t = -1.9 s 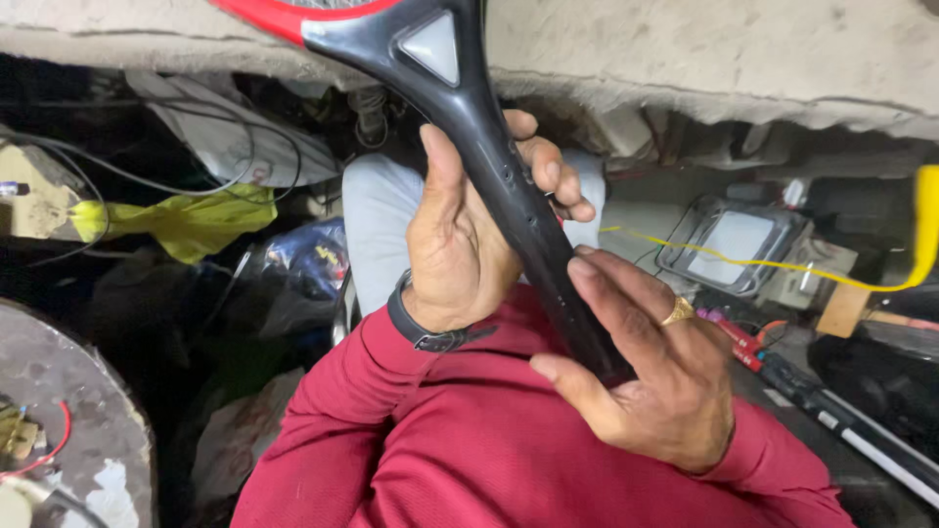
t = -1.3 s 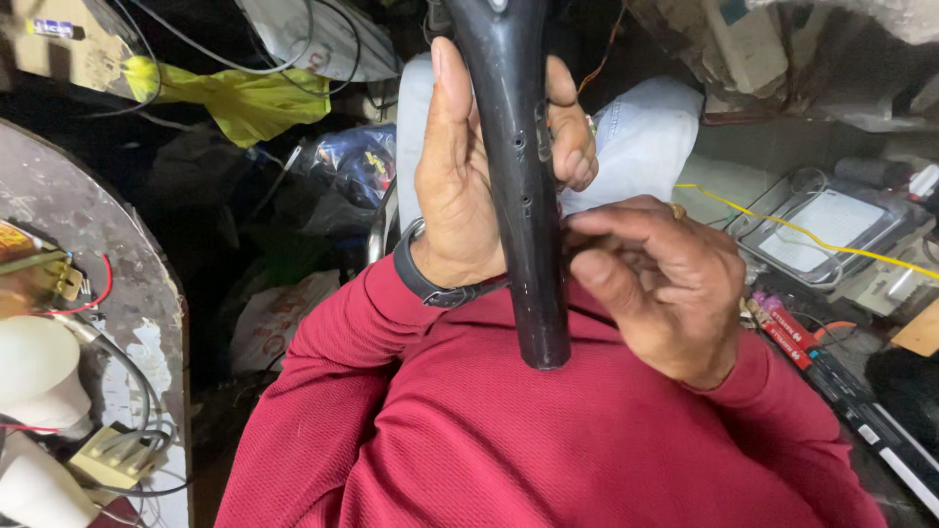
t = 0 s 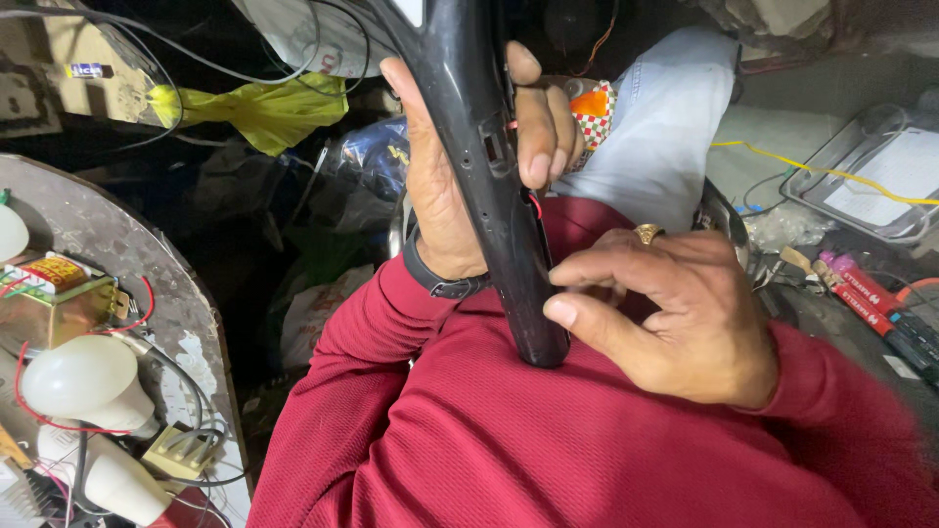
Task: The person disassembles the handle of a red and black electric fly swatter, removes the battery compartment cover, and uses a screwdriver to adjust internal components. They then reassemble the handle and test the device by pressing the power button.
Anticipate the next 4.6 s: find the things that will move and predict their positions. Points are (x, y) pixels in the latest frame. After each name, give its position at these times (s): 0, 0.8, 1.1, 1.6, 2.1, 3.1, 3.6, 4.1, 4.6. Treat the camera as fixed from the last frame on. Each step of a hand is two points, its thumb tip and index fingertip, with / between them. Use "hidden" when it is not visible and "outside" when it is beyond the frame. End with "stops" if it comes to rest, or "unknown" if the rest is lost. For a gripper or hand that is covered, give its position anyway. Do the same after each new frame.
red and black electric fly swatter: (469, 117) (451, 118) (450, 114) (452, 122) (453, 120) (480, 117) (583, 36) outside outside
left hand: (374, 75)/(531, 84) (393, 82)/(519, 89) (386, 77)/(519, 87) (384, 72)/(515, 88) (381, 70)/(516, 79) (389, 82)/(533, 66) (546, 59)/outside outside outside
right hand: (555, 297)/(561, 268) (553, 200)/(546, 199) (552, 214)/(540, 205) (536, 213)/(548, 206) (530, 211)/(538, 200) (523, 285)/(559, 154) (581, 304)/(673, 136) (693, 249)/(769, 161) (714, 245)/(767, 174)

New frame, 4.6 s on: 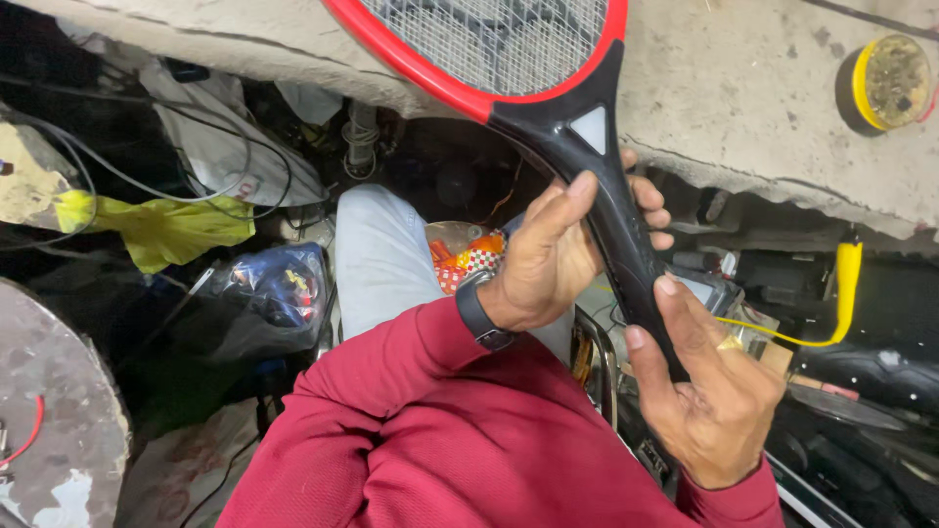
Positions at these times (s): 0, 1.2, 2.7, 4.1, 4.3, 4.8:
red and black electric fly swatter: (587, 161) (580, 189) (563, 187) (601, 151) (604, 157) (601, 159)
left hand: (582, 170)/(632, 160) (595, 204)/(612, 188) (572, 206)/(601, 191) (612, 233)/(618, 178) (606, 243)/(527, 160) (612, 243)/(607, 222)
right hand: (640, 324)/(668, 277) (596, 333)/(637, 298) (585, 338)/(642, 284) (682, 316)/(715, 278) (670, 312)/(714, 284) (642, 338)/(707, 289)

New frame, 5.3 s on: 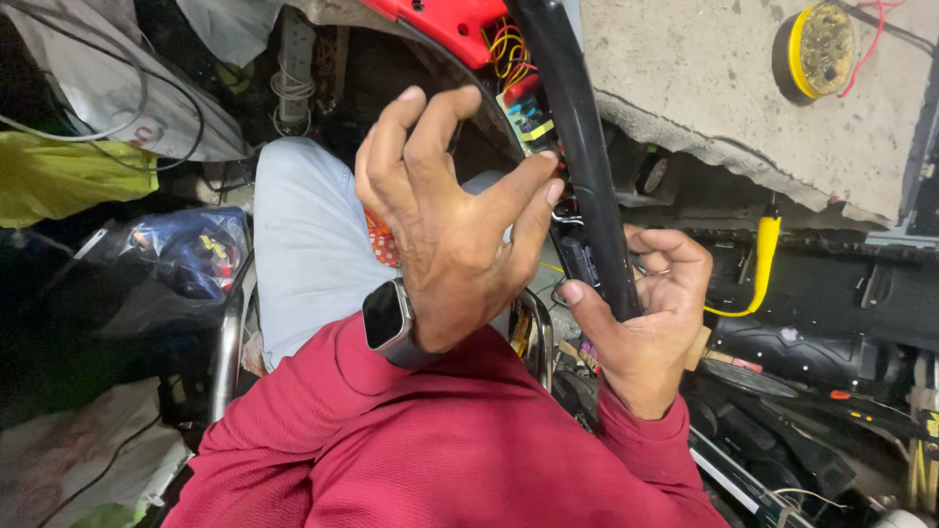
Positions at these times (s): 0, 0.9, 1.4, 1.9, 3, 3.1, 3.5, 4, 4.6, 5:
red and black electric fly swatter: (546, 88) (547, 91) (524, 83) (512, 69) (498, 136) (502, 133) (500, 132) (460, 149) (429, 133) (397, 122)
left hand: (552, 184)/(547, 158) (546, 199)/(529, 155) (497, 132)/(518, 84) (505, 116)/(522, 90) (528, 161)/(509, 137) (528, 161)/(511, 128) (512, 102)/(533, 110) (435, 146)/(491, 116) (334, 114)/(428, 90) (285, 72)/(433, 93)
right hand: (570, 285)/(653, 229) (567, 284)/(651, 235) (576, 277)/(623, 231) (579, 276)/(616, 242) (552, 268)/(526, 276) (554, 265)/(526, 271) (536, 272)/(518, 261) (485, 312)/(516, 245) (488, 279)/(565, 238) (473, 275)/(522, 225)

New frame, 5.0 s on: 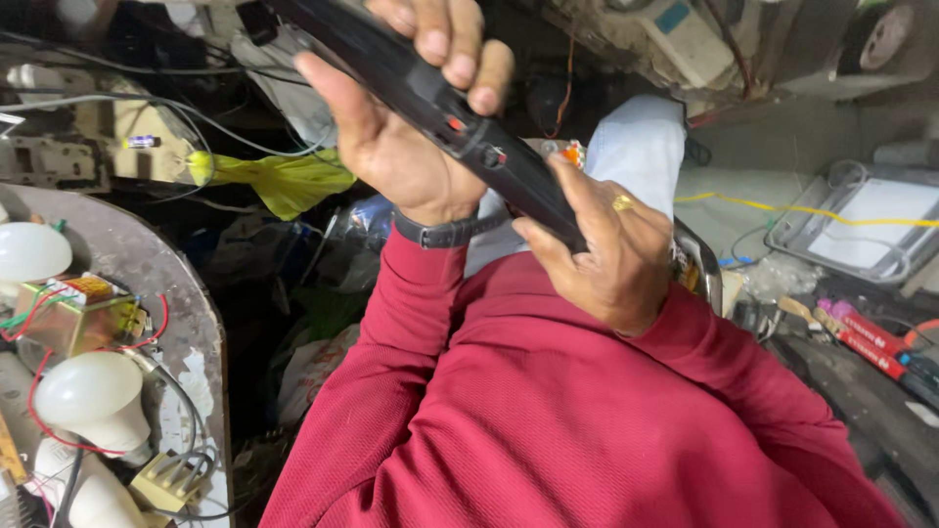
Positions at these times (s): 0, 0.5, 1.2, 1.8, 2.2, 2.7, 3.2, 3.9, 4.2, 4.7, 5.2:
red and black electric fly swatter: (403, 81) (406, 60) outside outside outside outside outside outside outside outside outside
left hand: (294, 67)/(408, 43) (260, 49)/(400, 25) outside outside outside outside outside outside outside outside outside
right hand: (540, 219)/(578, 156) (550, 213)/(612, 156) (551, 123)/(505, 176) (508, 130)/(517, 143) (553, 124)/(562, 132) (748, 17)/(719, 11) outside outside outside outside outside

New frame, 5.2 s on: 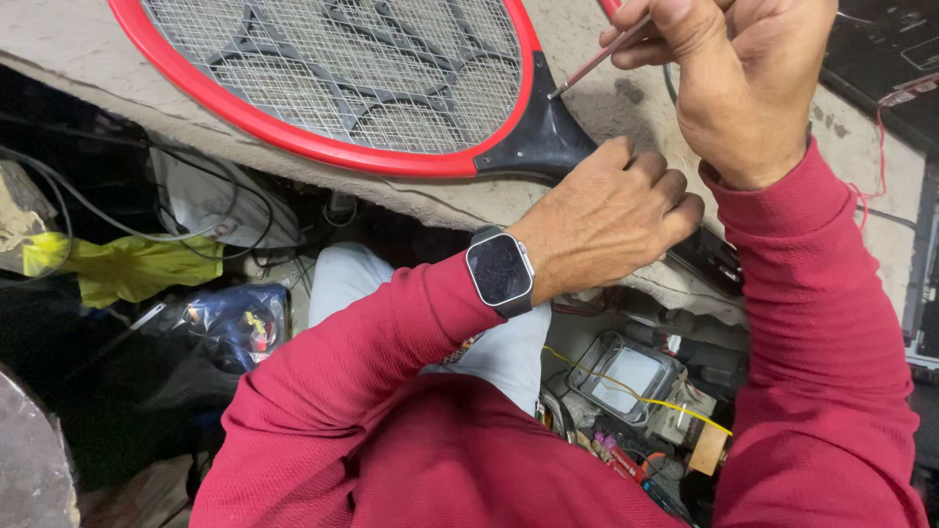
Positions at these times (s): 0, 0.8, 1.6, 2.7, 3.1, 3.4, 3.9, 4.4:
red-handled screwdriver: (625, 37) (619, 50) (591, 51) (581, 60) (585, 61) (578, 70) (580, 95) (596, 93)
left hand: (662, 228)/(672, 203) (656, 227)/(668, 202) (653, 228)/(661, 207) (650, 232)/(657, 210) (649, 227)/(655, 208) (655, 229)/(653, 210) (654, 226)/(659, 206) (637, 234)/(647, 214)
right hand: (690, 16)/(649, 25) (636, 20)/(618, 28) (623, 32)/(621, 27) (595, 45)/(589, 47) (619, 24)/(604, 31) (587, 51)/(571, 53) (605, 64)/(584, 74) (563, 106)/(560, 107)

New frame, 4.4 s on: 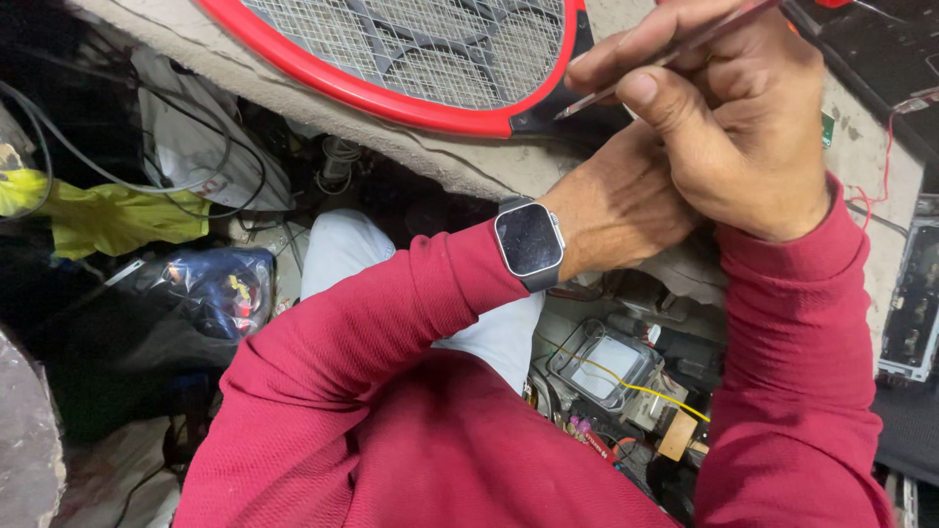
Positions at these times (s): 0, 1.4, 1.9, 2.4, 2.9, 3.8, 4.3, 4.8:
red and black electric fly swatter: (560, 95) (563, 96) (578, 114) (608, 109) (618, 104) (658, 108) (669, 115) (648, 113)
red-handled screwdriver: (668, 56) (676, 51) (615, 95) (730, 174) (800, 222) outside outside (923, 267)
left hand: (663, 217)/(674, 198) (682, 205)/(693, 179) (687, 228)/(694, 196) (714, 242)/(723, 185) (660, 207)/(676, 176) (724, 247)/(717, 187) (752, 258)/(765, 202) (737, 258)/(750, 202)
right hand: (629, 67)/(624, 69) (643, 52)/(669, 33) (649, 134)/(644, 117) unknown

